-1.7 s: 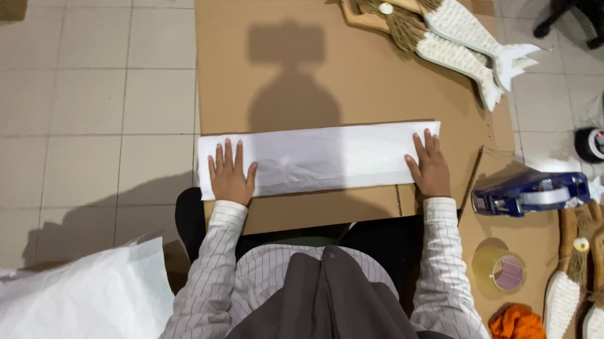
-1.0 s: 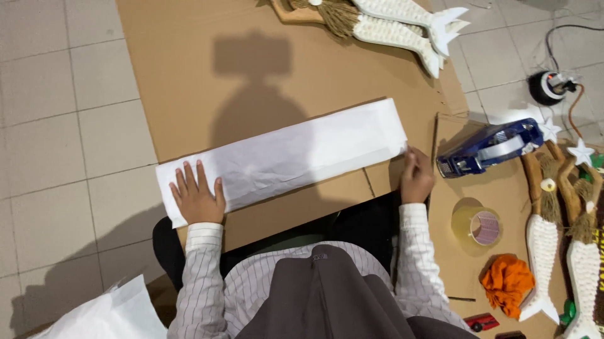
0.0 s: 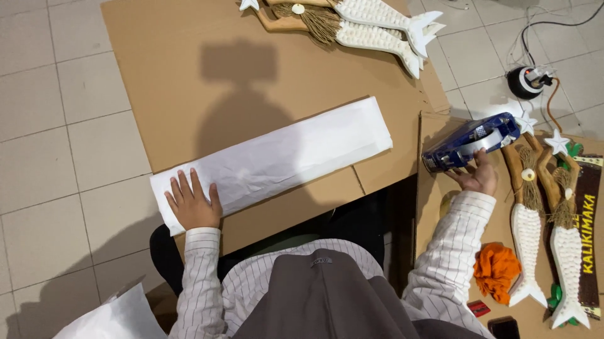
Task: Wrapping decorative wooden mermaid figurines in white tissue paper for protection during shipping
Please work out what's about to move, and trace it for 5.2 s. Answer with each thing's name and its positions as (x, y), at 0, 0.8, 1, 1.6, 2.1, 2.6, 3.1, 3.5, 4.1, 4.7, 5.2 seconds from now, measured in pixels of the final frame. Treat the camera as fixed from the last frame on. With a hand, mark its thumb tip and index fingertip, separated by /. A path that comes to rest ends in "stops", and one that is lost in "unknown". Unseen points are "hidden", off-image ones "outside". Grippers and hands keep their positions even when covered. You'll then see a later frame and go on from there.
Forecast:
right hand: (482, 148)/(473, 149) (460, 159)/(455, 164) (459, 159)/(452, 167) (467, 175)/(447, 167) (461, 154)/(451, 153) (460, 158)/(451, 154) (454, 159)/(449, 155) (453, 158)/(448, 154) (454, 155)/(447, 152) (418, 146)/(412, 145) (317, 170)/(312, 157)

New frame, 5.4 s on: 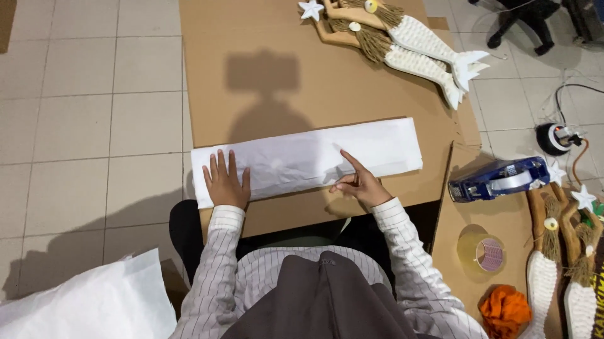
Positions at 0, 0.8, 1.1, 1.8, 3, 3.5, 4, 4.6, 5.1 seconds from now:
roll of clear packing tape: (481, 252) (481, 252) (481, 252) (481, 252) (481, 252) (495, 234) (524, 205) stops
red utility knife: outside outside outside outside outside outside outside outside (529, 266)
right hand: (336, 191)/(341, 151) (320, 181)/(312, 156) (313, 182)/(305, 159) (314, 178)/(307, 158) (377, 180)/(390, 176) (478, 239)/(491, 235) (476, 211)/(500, 206) (463, 337)/(490, 336) (513, 276)/(519, 264)

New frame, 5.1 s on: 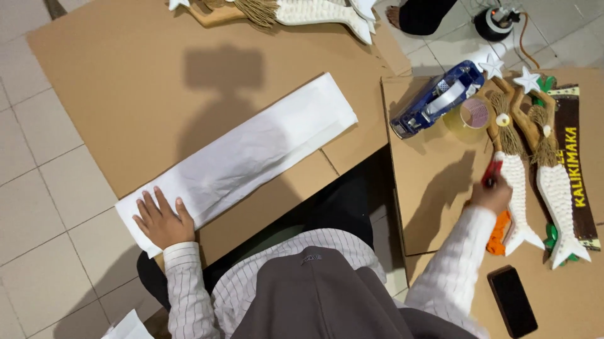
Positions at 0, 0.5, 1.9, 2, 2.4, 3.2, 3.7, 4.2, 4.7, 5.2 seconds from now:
long white paper-wrapped package: (241, 162) (237, 169) (250, 189) (245, 199) (257, 199) (447, 235) (471, 270) (460, 267) (465, 259) (392, 220)
red utility knife: (492, 173) (487, 133) (478, 147) stops
left hand: (177, 200)/(155, 188) (168, 204)/(143, 193) (188, 206)/(163, 178) (157, 213)/(138, 202) (148, 201)/(145, 202) (323, 152)/(324, 139) (381, 186)/(389, 169) (392, 186)/(399, 162) (376, 183)/(384, 165) (135, 302)/(126, 298)
right hand: (481, 188)/(483, 174) (479, 136)/(493, 128) (347, 176)/(374, 158) (359, 176)/(375, 166) (365, 160)/(368, 157) (504, 304)/(509, 299) outside outside (407, 222)/(432, 208) (359, 165)/(375, 145)

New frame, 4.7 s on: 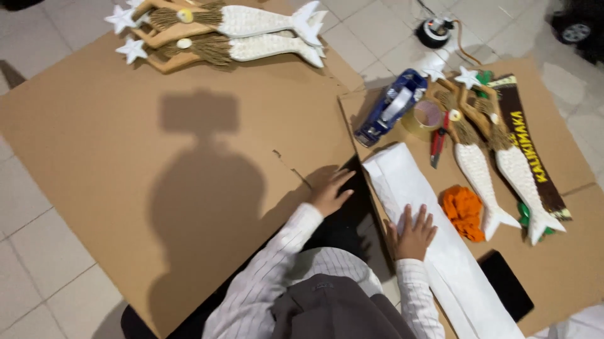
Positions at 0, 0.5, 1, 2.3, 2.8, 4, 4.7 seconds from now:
long white paper-wrapped package: (440, 247) (382, 198) stops
white tissue paper sheet: hidden outside outside (200, 220) (210, 198) (218, 185) (222, 178)
left hand: (350, 191)/(355, 173) outside outside (193, 272)/(174, 262) (202, 239)/(183, 223) (181, 210)/(144, 205) (199, 170)/(172, 164)
right hand: (388, 224)/(408, 206) (333, 177)/(343, 155) (241, 257)/(226, 252) (342, 159)/(362, 165) (301, 187)/(305, 165) (271, 147)/(277, 126) (271, 145)/(278, 126)

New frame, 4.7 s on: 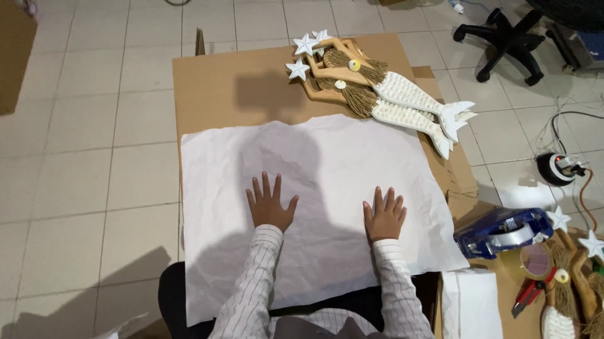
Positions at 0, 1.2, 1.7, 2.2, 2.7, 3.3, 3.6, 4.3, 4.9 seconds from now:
wooden mermaid figurine: (385, 83) (379, 119) (342, 203) (326, 200) (324, 201) (324, 195) stops
left hand: (298, 196)/(278, 177) (289, 194)/(266, 174) (259, 207)/(257, 205) (259, 246)/(229, 232) (256, 246)/(238, 228) (255, 244)/(230, 222) (237, 238)/(228, 224) (234, 239)/(219, 222) (235, 238)/(221, 222)
right hand: (364, 204)/(377, 189) (396, 156)/(404, 130) (372, 224)/(371, 201) (357, 210)/(351, 190) (357, 211)/(370, 191) (360, 201)/(369, 183) (360, 201)/(373, 184) stops

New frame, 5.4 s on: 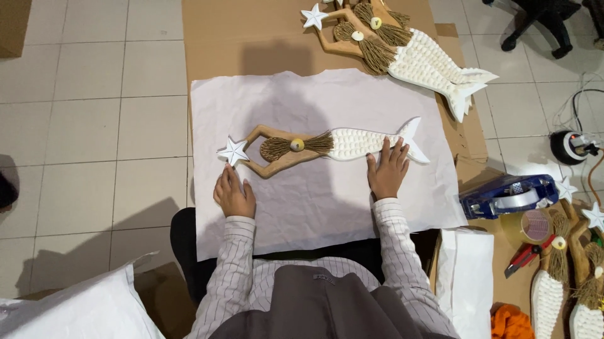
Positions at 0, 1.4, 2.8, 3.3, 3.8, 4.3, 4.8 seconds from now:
left hand: (245, 182)/(229, 165) (221, 236)/(196, 230) (260, 250)/(243, 235) (257, 243)/(251, 239) (255, 237)/(252, 238) (233, 237)/(234, 225) (216, 246)/(228, 229)
right hand: (368, 155)/(387, 138) (254, 138)/(252, 126) (233, 109)/(239, 94) (219, 90)/(227, 78) (222, 70)/(227, 73) (233, 76)/(231, 75) (231, 78)/(225, 76)

